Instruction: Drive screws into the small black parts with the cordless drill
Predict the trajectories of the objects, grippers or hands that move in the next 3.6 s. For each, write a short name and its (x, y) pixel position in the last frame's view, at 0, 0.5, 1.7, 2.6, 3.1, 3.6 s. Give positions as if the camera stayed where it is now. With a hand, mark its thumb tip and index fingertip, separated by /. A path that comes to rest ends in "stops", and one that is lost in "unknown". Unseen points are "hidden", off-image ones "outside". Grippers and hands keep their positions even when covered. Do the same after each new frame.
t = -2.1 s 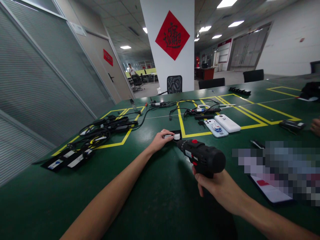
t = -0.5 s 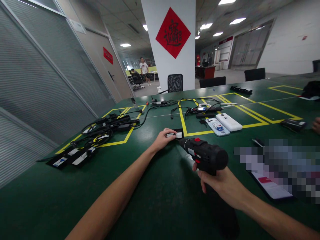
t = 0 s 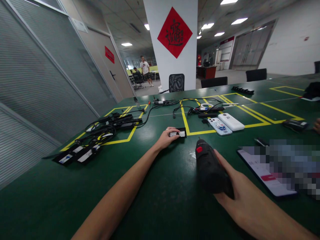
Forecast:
black cordless drill: (212, 171) (187, 163) (193, 179) stops
small black housing: (181, 131) (181, 133) (179, 133) (166, 134) (137, 152) (74, 191)
left hand: (179, 136)/(179, 132) (182, 140)/(181, 130) (179, 138)/(178, 131) (168, 139)/(162, 127) unknown
right hand: (212, 187)/(207, 159) (187, 179)/(193, 154) unknown

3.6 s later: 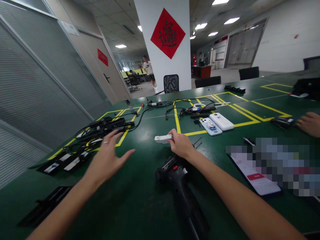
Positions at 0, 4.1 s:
small white insert: (163, 139) (47, 198)
left hand: (132, 151)/(124, 133) (158, 149)/(157, 140)
right hand: (170, 140)/(170, 135) (177, 135)/(173, 127)

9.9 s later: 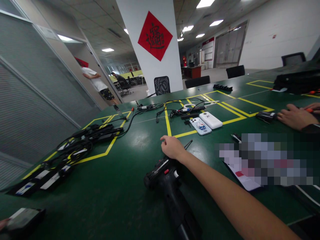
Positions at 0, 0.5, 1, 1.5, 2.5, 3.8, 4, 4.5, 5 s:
black cordless drill: (168, 185) (168, 185) (168, 185) (168, 185) (165, 169) (122, 157) (107, 161) (89, 170) (111, 172)
small black housing: hidden hidden (97, 172) (157, 142) (159, 142) (151, 145) (151, 145) (154, 143) (157, 142)
small white insert: hidden hidden (101, 170) (160, 142) (158, 145) (150, 147) (150, 147) (155, 145) (156, 144)
right hand: (164, 143)/(160, 140) (164, 143)/(160, 140) (164, 142)/(160, 140) (164, 140)/(162, 139) (159, 200)/(159, 174) (129, 183)/(131, 149) (118, 185)/(115, 154) (153, 147)/(155, 133) (158, 146)/(156, 140)

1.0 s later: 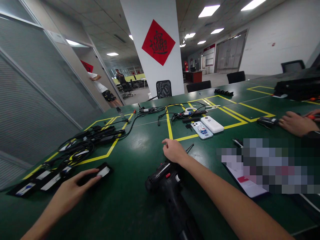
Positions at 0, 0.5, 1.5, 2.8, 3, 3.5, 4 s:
black cordless drill: (170, 189) (170, 189) (167, 173) (125, 159) (110, 163) (93, 171) (114, 174)
small black housing: (99, 174) (158, 145) (161, 145) (154, 148) (154, 148) (156, 147) (159, 145)
small white insert: (102, 173) (162, 145) (160, 148) (153, 150) (153, 150) (157, 149) (158, 147)
left hand: (98, 174)/(99, 171) (162, 148)/(161, 142) (162, 150)/(163, 145) (130, 177)/(135, 178) (114, 179)/(129, 173) (116, 174)/(123, 158) (123, 186)/(137, 167)
right hand: (165, 146)/(162, 143) (166, 144)/(164, 143) (160, 205)/(160, 177) (132, 186)/(135, 152) (120, 188)/(119, 156) (154, 150)/(157, 136) (159, 149)/(158, 144)

